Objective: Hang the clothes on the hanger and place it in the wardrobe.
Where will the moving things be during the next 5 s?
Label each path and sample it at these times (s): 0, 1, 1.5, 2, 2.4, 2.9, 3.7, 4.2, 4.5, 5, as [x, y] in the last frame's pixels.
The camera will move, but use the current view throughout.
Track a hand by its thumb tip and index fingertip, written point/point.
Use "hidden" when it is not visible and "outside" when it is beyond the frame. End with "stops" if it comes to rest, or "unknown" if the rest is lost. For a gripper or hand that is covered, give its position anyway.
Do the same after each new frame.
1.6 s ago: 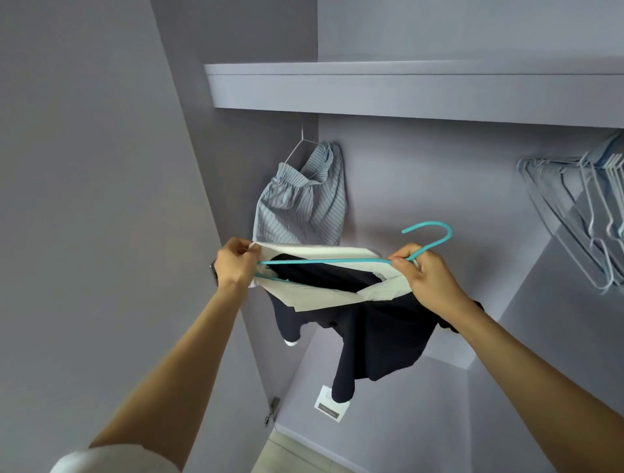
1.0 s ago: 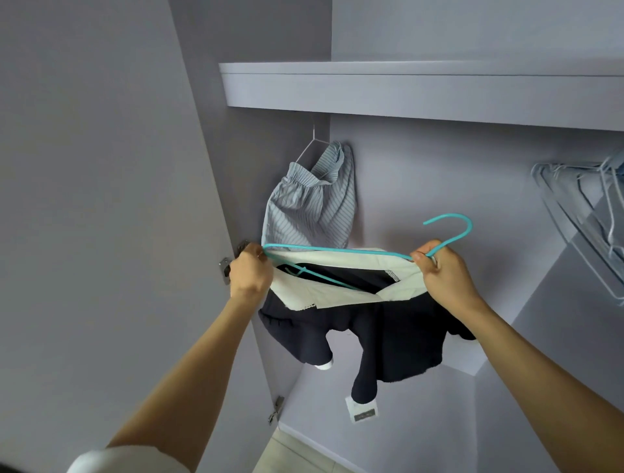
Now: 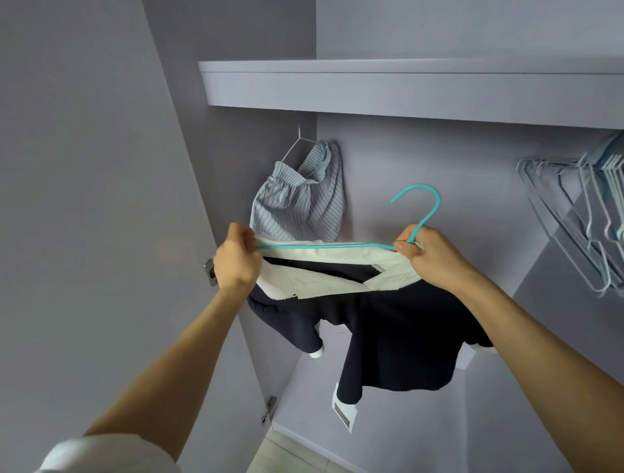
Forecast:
navy top with white collar: [371, 320] [354, 323] [363, 352] [353, 333] [335, 334] [324, 321] [317, 313] [310, 308] [321, 309] [315, 307]
turquoise hanger: [404, 249] [386, 260] [367, 271] [366, 255] [340, 244] [324, 240] [287, 225] [280, 223] [266, 196] [315, 212]
left hand: [242, 244]/[247, 235] [285, 223]/[295, 221] [320, 247]/[328, 238] [334, 258]/[338, 254] [308, 252]/[318, 250] [290, 252]/[299, 245] [257, 241]/[262, 234] [247, 243]/[250, 232] [241, 219]/[244, 212] [282, 226]/[289, 222]
right hand: [398, 243]/[398, 251] [374, 263]/[375, 267] [367, 265]/[368, 275] [364, 248]/[358, 253] [406, 271]/[400, 259] [425, 245]/[414, 249] [432, 260]/[428, 258] [469, 236]/[462, 235] [470, 258]/[461, 265] [410, 242]/[400, 224]

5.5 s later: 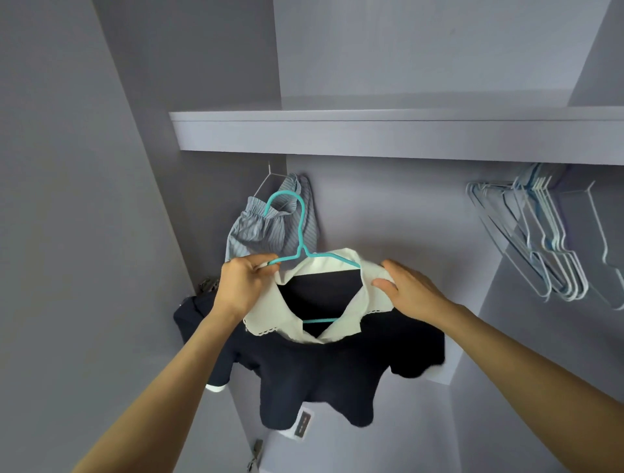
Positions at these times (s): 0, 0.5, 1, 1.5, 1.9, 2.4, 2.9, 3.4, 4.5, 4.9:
navy top with white collar: [314, 353] [326, 355] [318, 353] [318, 365] [345, 352] [380, 331] [304, 279] [291, 248] [288, 254] [288, 254]
turquoise hanger: [303, 251] [317, 251] [292, 252] [293, 252] [306, 247] [334, 229] [293, 191] [280, 185] [286, 179] [286, 179]
left hand: [274, 264]/[277, 255] [290, 264]/[285, 254] [279, 257]/[279, 258] [282, 256]/[282, 258] [254, 268]/[262, 278] [235, 275]/[238, 263] [233, 243]/[232, 224] [259, 233]/[253, 211] [116, 443]/[112, 421] unknown
right hand: [374, 279]/[385, 284] [394, 274]/[403, 270] [409, 303]/[412, 299] [410, 310]/[424, 313] [415, 300]/[423, 305] [384, 275]/[389, 289] [327, 244]/[334, 249] [300, 229]/[307, 232] [216, 414]/[206, 422] outside

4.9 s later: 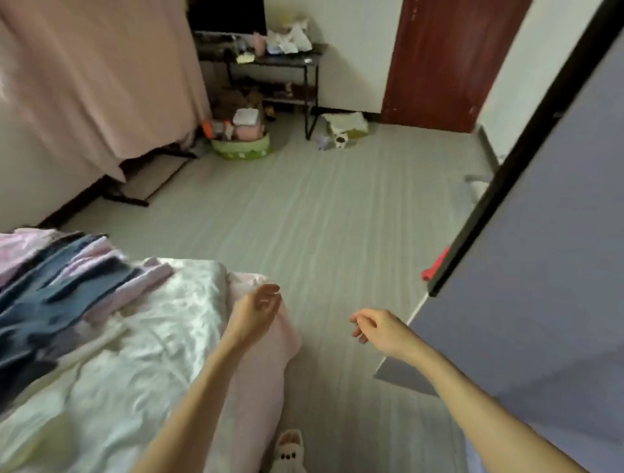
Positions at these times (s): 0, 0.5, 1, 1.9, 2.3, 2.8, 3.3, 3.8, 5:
pink tank top: [19, 249] [19, 249] outside [3, 266] [267, 269] [512, 355] [615, 433] outside outside
left hand: [278, 296]/[281, 289] outside outside [68, 263]/[76, 246] [287, 215]/[281, 223] [605, 246]/outside outside outside unknown
right hand: [359, 318]/[349, 324] [115, 302]/[108, 312] [45, 334]/[41, 343] [107, 251]/[100, 257] [301, 188]/[306, 180] [556, 349]/[541, 287] outside unknown

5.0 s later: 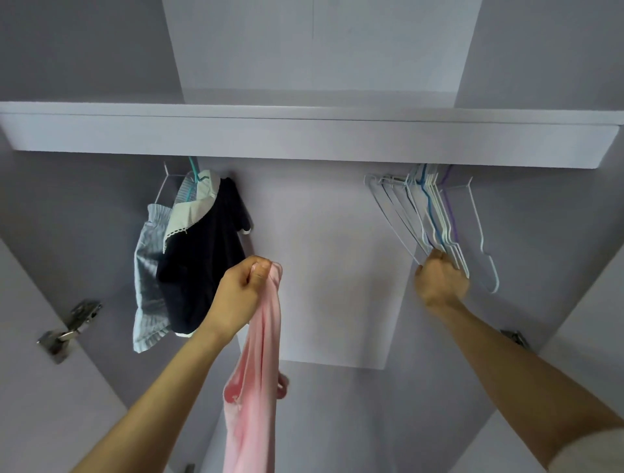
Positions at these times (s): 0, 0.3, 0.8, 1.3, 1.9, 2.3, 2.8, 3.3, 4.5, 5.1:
pink tank top: [255, 380] [249, 371] [280, 361] [278, 363] [293, 360] [281, 381] [211, 449] outside [115, 472] outside
white wire hanger: hidden hidden hidden hidden [405, 211] [358, 217] [312, 288] [278, 286] [272, 336] [264, 338]
left hand: [262, 260]/[276, 271] [245, 260]/[259, 271] [252, 260]/[267, 272] [269, 258]/[283, 267] [270, 260]/[281, 272] [256, 271]/[267, 280] [195, 329]/[206, 340] [138, 353]/[146, 359] [100, 338]/[111, 324] [91, 338]/[99, 329]
right hand: [431, 267]/[438, 259] [432, 261]/[438, 251] [415, 259]/[426, 237] [443, 258]/[442, 248] [431, 262]/[432, 254] [391, 254]/[390, 260] [314, 333]/[314, 339] [287, 332]/[293, 357] [277, 308]/[270, 323] [271, 302]/[266, 322]

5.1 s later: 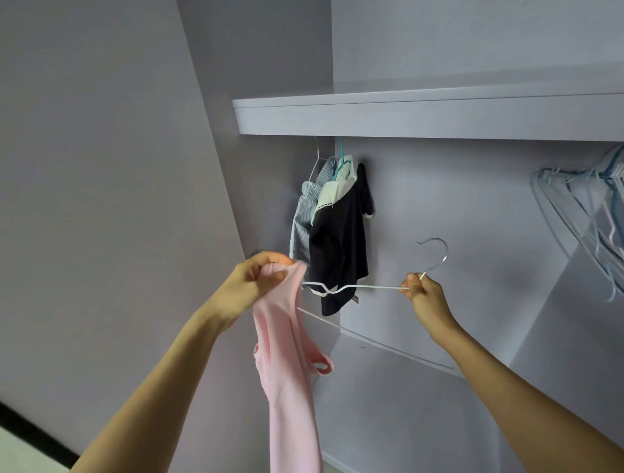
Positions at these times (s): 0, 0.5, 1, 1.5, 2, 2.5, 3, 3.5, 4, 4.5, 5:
pink tank top: [290, 369] [311, 370] [320, 369] [308, 380] [287, 384] [329, 374] [332, 371] [334, 388] [313, 380] [334, 381] [449, 371]
white wire hanger: [402, 307] [389, 298] [387, 277] [370, 227] [293, 251] [311, 283] [314, 293] [312, 290] [314, 288] [334, 291] [415, 248]
left hand: [287, 271]/[293, 265] [292, 292]/[279, 289] [311, 265]/[316, 270] [290, 247]/[295, 257] [217, 275]/[227, 283] [238, 300]/[249, 307] [235, 303]/[244, 310] [234, 303]/[245, 306] [239, 295]/[249, 305] [277, 285]/[285, 283] [317, 262]/[315, 241]
right hand: [411, 277]/[406, 293] [396, 267]/[388, 281] [388, 241]/[378, 244] [331, 343]/[330, 325] [371, 337]/[369, 337] [413, 301]/[410, 299] [432, 296]/[422, 282] [392, 266]/[387, 256] [411, 284]/[392, 287] [425, 309]/[438, 319] [472, 287]/[468, 300]

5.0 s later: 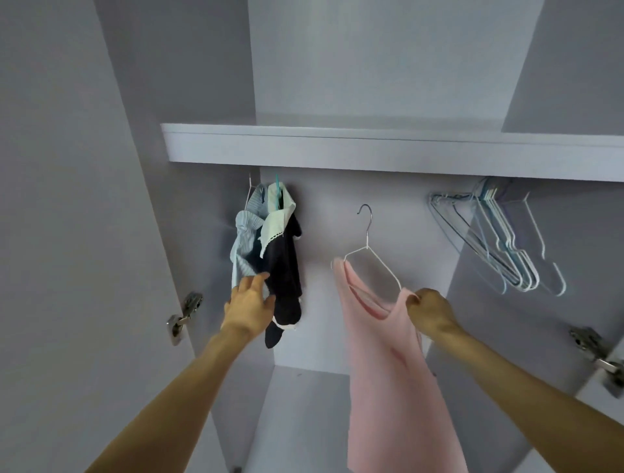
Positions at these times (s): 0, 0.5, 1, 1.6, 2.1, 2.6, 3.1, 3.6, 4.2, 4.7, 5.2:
pink tank top: [395, 375] [346, 305] [310, 296] [302, 319] [302, 319] hidden hidden hidden hidden hidden hidden
white wire hanger: [369, 267] [336, 220] [307, 213] [304, 209] hidden hidden hidden hidden hidden hidden hidden
left hand: [271, 293]/[265, 271] [281, 265]/[276, 244] [272, 261]/[277, 249] [247, 330]/[245, 306] outside unknown
right hand: [415, 296]/[413, 308] [372, 240]/[373, 247] [314, 233]/[318, 238] [305, 317]/[297, 309] outside unknown

